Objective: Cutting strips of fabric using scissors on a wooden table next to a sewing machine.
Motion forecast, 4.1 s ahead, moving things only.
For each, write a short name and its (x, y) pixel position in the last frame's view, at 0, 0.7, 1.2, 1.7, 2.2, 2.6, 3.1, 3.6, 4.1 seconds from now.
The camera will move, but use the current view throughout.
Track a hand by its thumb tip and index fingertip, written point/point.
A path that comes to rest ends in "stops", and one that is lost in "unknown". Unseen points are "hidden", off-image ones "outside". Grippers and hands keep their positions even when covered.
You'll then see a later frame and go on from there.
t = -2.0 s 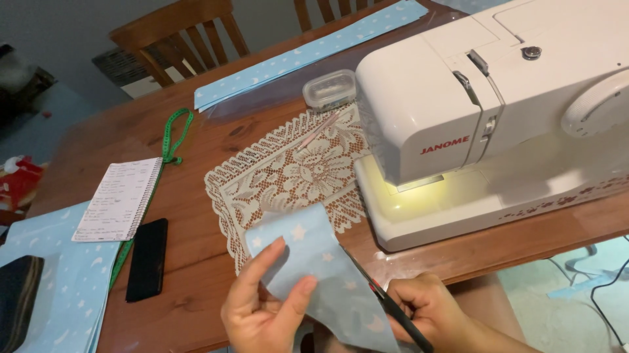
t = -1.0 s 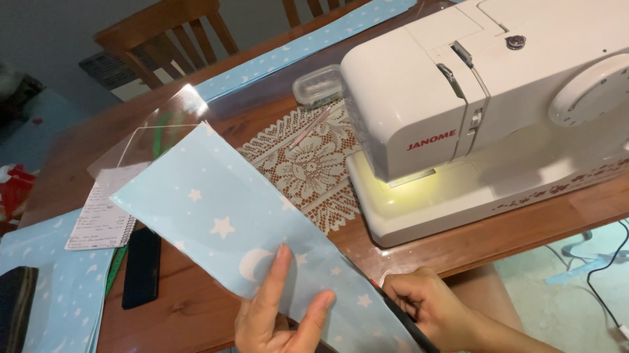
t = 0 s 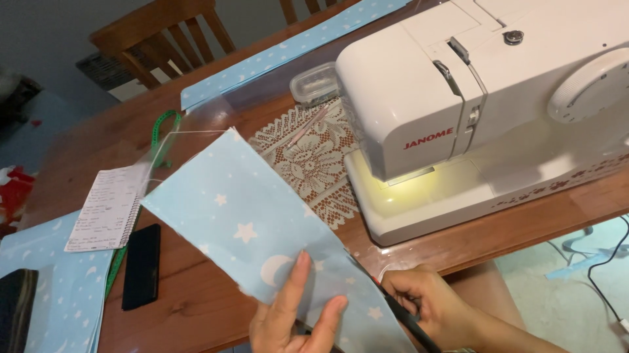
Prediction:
light blue star-and-moon fabric strip: (275, 245) (279, 247) (286, 247) (286, 247) (280, 259) (300, 263) (303, 262) (312, 266) (318, 266)
black and red scissors: (385, 296) (383, 288) (384, 287) (383, 284) (377, 283) (378, 281) stops
left hand: (343, 295)/(304, 260) (344, 298)/(307, 259) (350, 301)/(314, 260) (354, 304)/(320, 263) (323, 296)/(291, 265) (338, 281)/(300, 248) (334, 282)/(295, 250) (343, 291)/(311, 254) (347, 293)/(313, 258)
right hand: (382, 316)/(409, 311) (372, 311)/(411, 311) (380, 310)/(405, 309) (373, 308)/(406, 309) (376, 306)/(403, 309) (375, 308)/(406, 306) (372, 300)/(404, 307) stops

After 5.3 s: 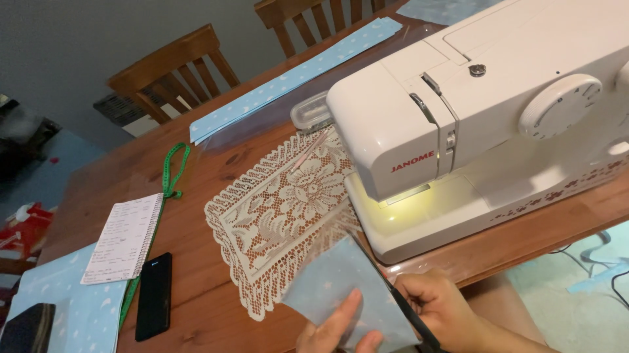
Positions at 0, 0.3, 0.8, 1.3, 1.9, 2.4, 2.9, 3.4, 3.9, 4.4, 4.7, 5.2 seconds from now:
light blue star-and-moon fabric strip: (349, 294) (345, 295) (355, 316) (362, 322) (365, 323) (379, 329) (388, 336) (396, 343) (380, 317) outside outside outside
black and red scissors: (395, 292) (393, 283) (454, 270) (456, 269) (463, 268) (453, 272) (439, 277) (434, 287) (427, 319) outside outside outside
left hand: (377, 334)/(357, 297) (349, 306)/(315, 268) (351, 342)/(345, 281) (357, 347)/(355, 289) (357, 351)/(359, 288) outside/(374, 295) outside/(388, 301) outside/(401, 314) (390, 337)/(368, 296) (386, 307)/(395, 289) (476, 311)/(466, 255) outside/(218, 346)
right hand: (386, 314)/(415, 313) (388, 314)/(419, 316) (477, 325)/(513, 272) (485, 327)/(523, 266) (490, 304)/(532, 261) (477, 312)/(516, 269) (465, 318)/(498, 275) (460, 328)/(493, 281) (401, 339)/(430, 332) outside outside outside

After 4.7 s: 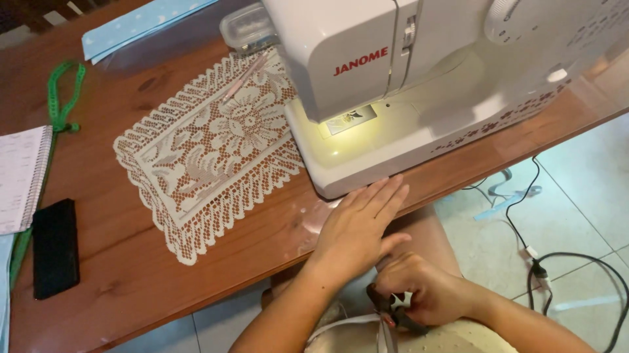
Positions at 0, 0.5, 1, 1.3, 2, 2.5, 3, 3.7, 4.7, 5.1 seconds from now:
light blue star-and-moon fabric strip: (359, 309) (337, 287) (324, 284) (315, 280) (292, 269) (336, 226) (409, 199) (247, 183) (155, 271) (157, 259)
black and red scissors: (391, 307) (367, 306) (363, 298) (360, 258) (334, 205) (450, 123) outside (409, 213) (319, 298) (317, 290)
left hand: (408, 236)/(404, 185) (195, 299)/(142, 295) (316, 197)/(295, 166) (156, 259)/(138, 248) (268, 261)/(277, 254) (351, 281)/(350, 272) (239, 282)/(232, 273) (296, 277)/(288, 219) (218, 308)/(182, 272) (217, 296)/(185, 264)
right hand: (373, 312)/(392, 317) (350, 319)/(374, 309) (367, 292)/(374, 287) (341, 281)/(369, 270) (309, 256)/(321, 249) (359, 174)/(377, 165) (608, 123)/outside (366, 253)/(368, 243) outside/(316, 316) (315, 349)/(312, 308)

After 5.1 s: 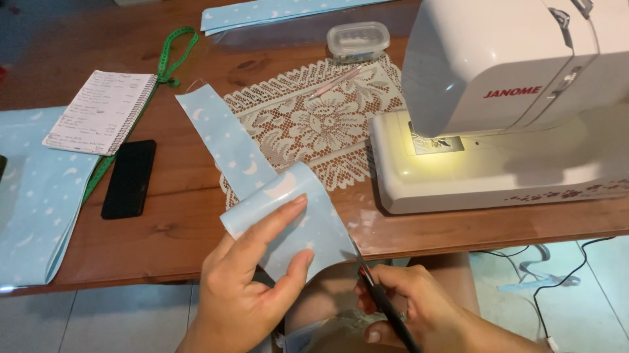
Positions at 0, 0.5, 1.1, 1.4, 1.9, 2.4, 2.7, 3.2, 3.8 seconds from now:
light blue star-and-moon fabric strip: (270, 196) (269, 193) (266, 182) (268, 179) (273, 182) (277, 188) (278, 186) (288, 191) (290, 180)
black and red scissors: (371, 282) (368, 278) (369, 268) stops
left hand: (304, 248)/(296, 207) (306, 248)/(292, 207) (304, 247)/(282, 193) (305, 248)/(282, 191) (313, 255)/(294, 200) (319, 266)/(301, 211) (319, 267)/(301, 211) (330, 277)/(313, 220) (294, 226)/(274, 185)
right hand: (359, 336)/(361, 298) (360, 332)/(359, 296) (360, 316)/(385, 304) (361, 312)/(389, 302) (365, 322)/(378, 306) (364, 316)/(392, 309) (360, 312)/(393, 306) (363, 297)/(401, 301) (364, 292)/(400, 299)

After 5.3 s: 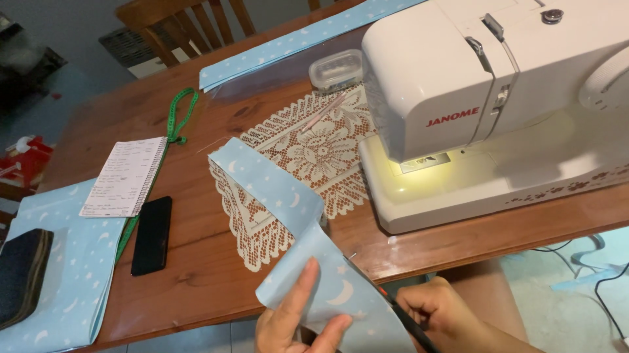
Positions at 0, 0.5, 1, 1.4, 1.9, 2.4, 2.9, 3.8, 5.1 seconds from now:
light blue star-and-moon fabric strip: (310, 230) (317, 235) (321, 242) (312, 229) (292, 240) (306, 244) (305, 240) (312, 246) (297, 253)
left hand: (348, 315)/(312, 263) (359, 327)/(324, 270) (276, 321)/(265, 253) (333, 288)/(293, 227) (316, 284)/(270, 251) (338, 289)/(300, 261) (336, 289)/(294, 259) (349, 298)/(311, 266) (312, 280)/(273, 243)
right hand: (408, 319)/(424, 325) (414, 320)/(420, 329) (383, 323)/(417, 326) (387, 320)/(425, 320) (401, 317)/(426, 321) (401, 319)/(414, 322) (383, 315)/(419, 317) (378, 317)/(417, 317) (384, 314)/(419, 310)

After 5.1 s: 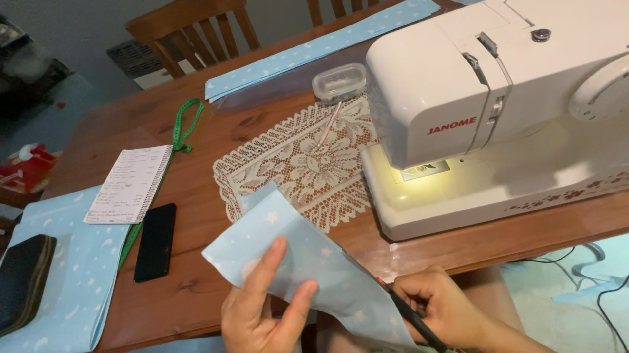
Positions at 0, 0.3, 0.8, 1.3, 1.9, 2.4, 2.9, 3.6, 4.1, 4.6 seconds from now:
light blue star-and-moon fabric strip: (300, 255) (309, 260) (307, 260) (314, 260) (313, 257) (301, 247) (308, 250) (322, 250) (320, 258) (324, 262)
black and red scissors: (390, 292) (386, 288) (387, 288) (386, 285) (380, 283) (386, 287) stops
left hand: (315, 282)/(278, 245) (323, 290)/(288, 248) (320, 290)/(284, 250) (341, 305)/(313, 257) (301, 271)/(287, 247) (328, 289)/(293, 243) (334, 288)/(297, 243) (347, 294)/(319, 253) (304, 269)/(293, 240) (335, 281)/(298, 253)
right hand: (384, 319)/(418, 315) (378, 316)/(417, 312) (377, 309)/(418, 311) (381, 308)/(417, 312) (375, 305)/(411, 311) (379, 307)/(416, 307) (376, 302)/(411, 312) (378, 302)/(415, 309) (376, 302)/(417, 305) (374, 306)/(409, 298)

